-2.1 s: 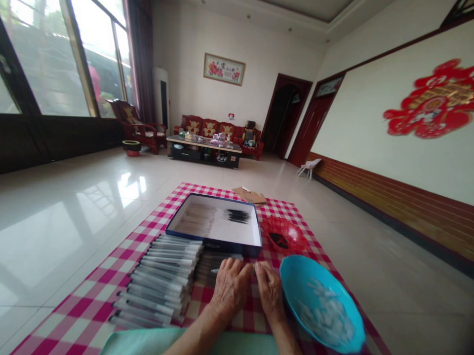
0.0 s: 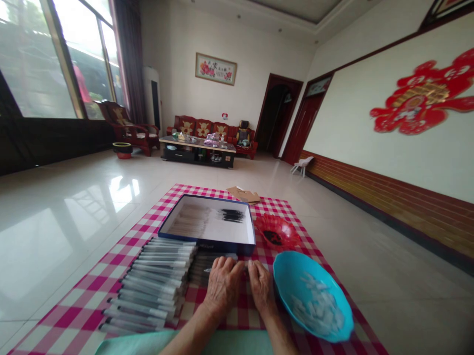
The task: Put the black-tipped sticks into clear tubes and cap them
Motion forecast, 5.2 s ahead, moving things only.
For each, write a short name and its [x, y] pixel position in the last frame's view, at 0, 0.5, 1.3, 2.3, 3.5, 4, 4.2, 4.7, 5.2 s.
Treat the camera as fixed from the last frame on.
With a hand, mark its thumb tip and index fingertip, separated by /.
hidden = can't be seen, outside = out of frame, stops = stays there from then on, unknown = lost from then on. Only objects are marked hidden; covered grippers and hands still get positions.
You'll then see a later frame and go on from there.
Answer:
clear pen tube: [225, 270] [232, 256] [242, 261] [248, 268] [238, 267] [236, 266] [226, 262] [219, 263] [220, 263]
translucent pen cap: hidden hidden [305, 277] [260, 260] [250, 262] [248, 262] [247, 259] hidden hidden
left hand: [240, 271]/[245, 268] [240, 269]/[244, 261] [240, 268]/[243, 253] [244, 275]/[252, 260] [237, 273]/[244, 262] [236, 269]/[243, 258] [244, 275]/[253, 259] [224, 263]/[231, 252] [223, 264]/[229, 257]
right hand: [251, 261]/[248, 273] [255, 258]/[243, 265] [307, 279]/[300, 279] [263, 258]/[262, 253] [252, 259]/[253, 257] [251, 257]/[253, 256] unknown

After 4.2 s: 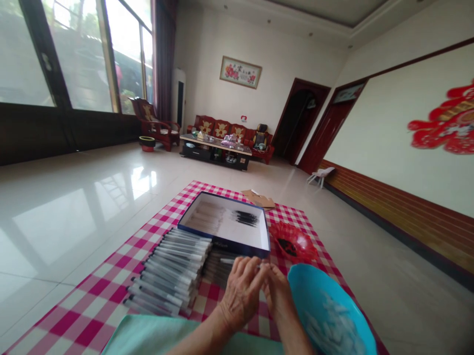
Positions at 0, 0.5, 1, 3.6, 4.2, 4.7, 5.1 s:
clear pen tube: hidden hidden hidden [219, 208] [246, 255] [243, 253] [241, 251]
left hand: [260, 279]/[270, 265] [238, 264]/[245, 254] [235, 265]/[242, 260] [223, 213]/[223, 209] [246, 246]/[253, 251] unknown

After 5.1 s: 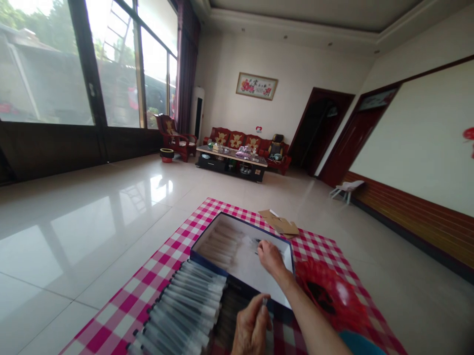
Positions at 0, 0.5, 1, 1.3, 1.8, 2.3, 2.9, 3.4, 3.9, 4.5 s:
clear pen tube: [264, 308] [271, 324] [272, 330] [274, 327] [267, 315] [266, 318] [268, 317] [275, 327] [274, 334] [260, 328]
black-tipped ink refill: [258, 242] [310, 305] [304, 309] [297, 311] [277, 305] hidden hidden hidden hidden hidden
small black end plug: hidden hidden hidden hidden hidden hidden [318, 285] [292, 316] [290, 326] [288, 338]
left hand: [266, 306]/[270, 297] [278, 324]/[283, 311] [281, 331]/[287, 319] [283, 331]/[291, 328] [277, 316]/[275, 299] [278, 318]/[279, 307] [277, 318]/[279, 306] [281, 329]/[287, 318] [284, 339]/[293, 332] [283, 342]/[282, 345]
right hand: [258, 248]/[257, 249] [319, 298]/[329, 281] [314, 306]/[323, 291] [300, 307]/[305, 296] [289, 308]/[281, 300] [330, 295]/[320, 293] [319, 283]/[316, 284] [302, 323]/[296, 312] unknown

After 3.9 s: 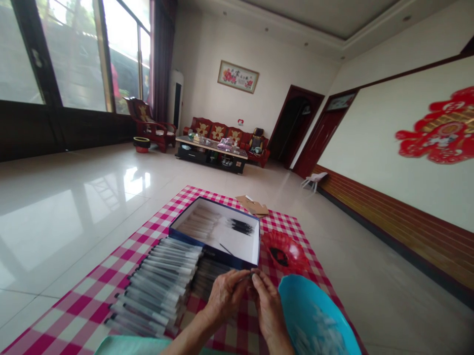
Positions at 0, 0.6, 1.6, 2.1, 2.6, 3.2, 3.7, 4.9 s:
clear pen tube: [238, 279] [229, 278] [228, 280] [228, 280] [227, 281] [228, 281] [227, 281] [237, 267]
small black end plug: [251, 273] [249, 281] [249, 284] [249, 284] [249, 286] [248, 286] hidden [240, 287]
left hand: [245, 281]/[253, 276] [244, 283]/[245, 287] [245, 289]/[244, 292] [243, 288]/[246, 288] [244, 289]/[245, 292] [245, 290]/[245, 293] [245, 289]/[243, 294] [242, 273]/[242, 262]

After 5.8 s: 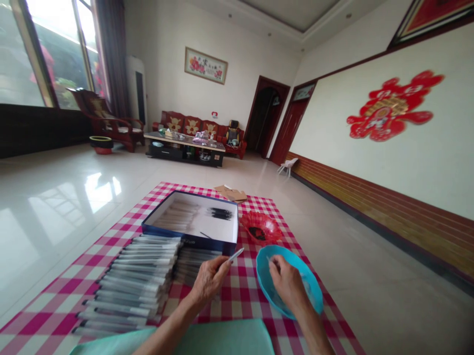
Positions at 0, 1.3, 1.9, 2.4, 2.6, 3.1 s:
clear pen tube: [230, 259] [241, 274] [234, 272] [230, 272] [231, 272] [229, 256]
translucent pen cap: [270, 260] [255, 263] [246, 265] [243, 265] [243, 265] [243, 247]
left hand: [229, 262]/[232, 270] [241, 272]/[241, 288] [235, 275]/[241, 275] [228, 278]/[238, 264] [227, 278]/[237, 266] [224, 262]/[230, 256]
right hand: [271, 263]/[267, 264] [259, 260]/[251, 256] [253, 259]/[248, 256] [249, 258]/[246, 257] [248, 257]/[245, 257] [248, 265]/[249, 254]

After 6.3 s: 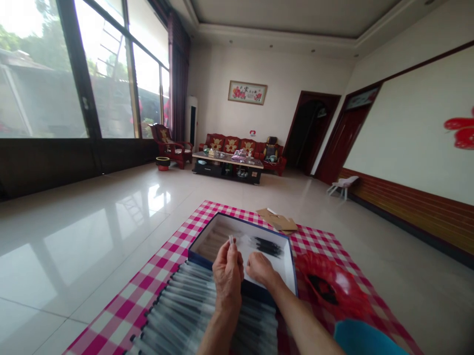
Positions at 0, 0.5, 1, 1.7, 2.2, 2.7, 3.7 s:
clear pen tube: [231, 247] [282, 285] [300, 333] [296, 333] [284, 315] [284, 318] [291, 334]
black-tipped ink refill: [275, 276] [314, 278] [346, 321] [312, 324] hidden hidden hidden
left hand: [237, 243]/[237, 241] [287, 284]/[289, 276] [316, 342]/[326, 336] [307, 340]/[315, 337] [292, 321]/[295, 308] [290, 321]/[296, 308] [303, 338]/[310, 330]
right hand: [250, 267]/[247, 270] [326, 262]/[330, 253] [365, 324]/[380, 305] [323, 331]/[319, 319] [339, 284]/[329, 280] [321, 274]/[321, 272] [317, 334]/[308, 317]

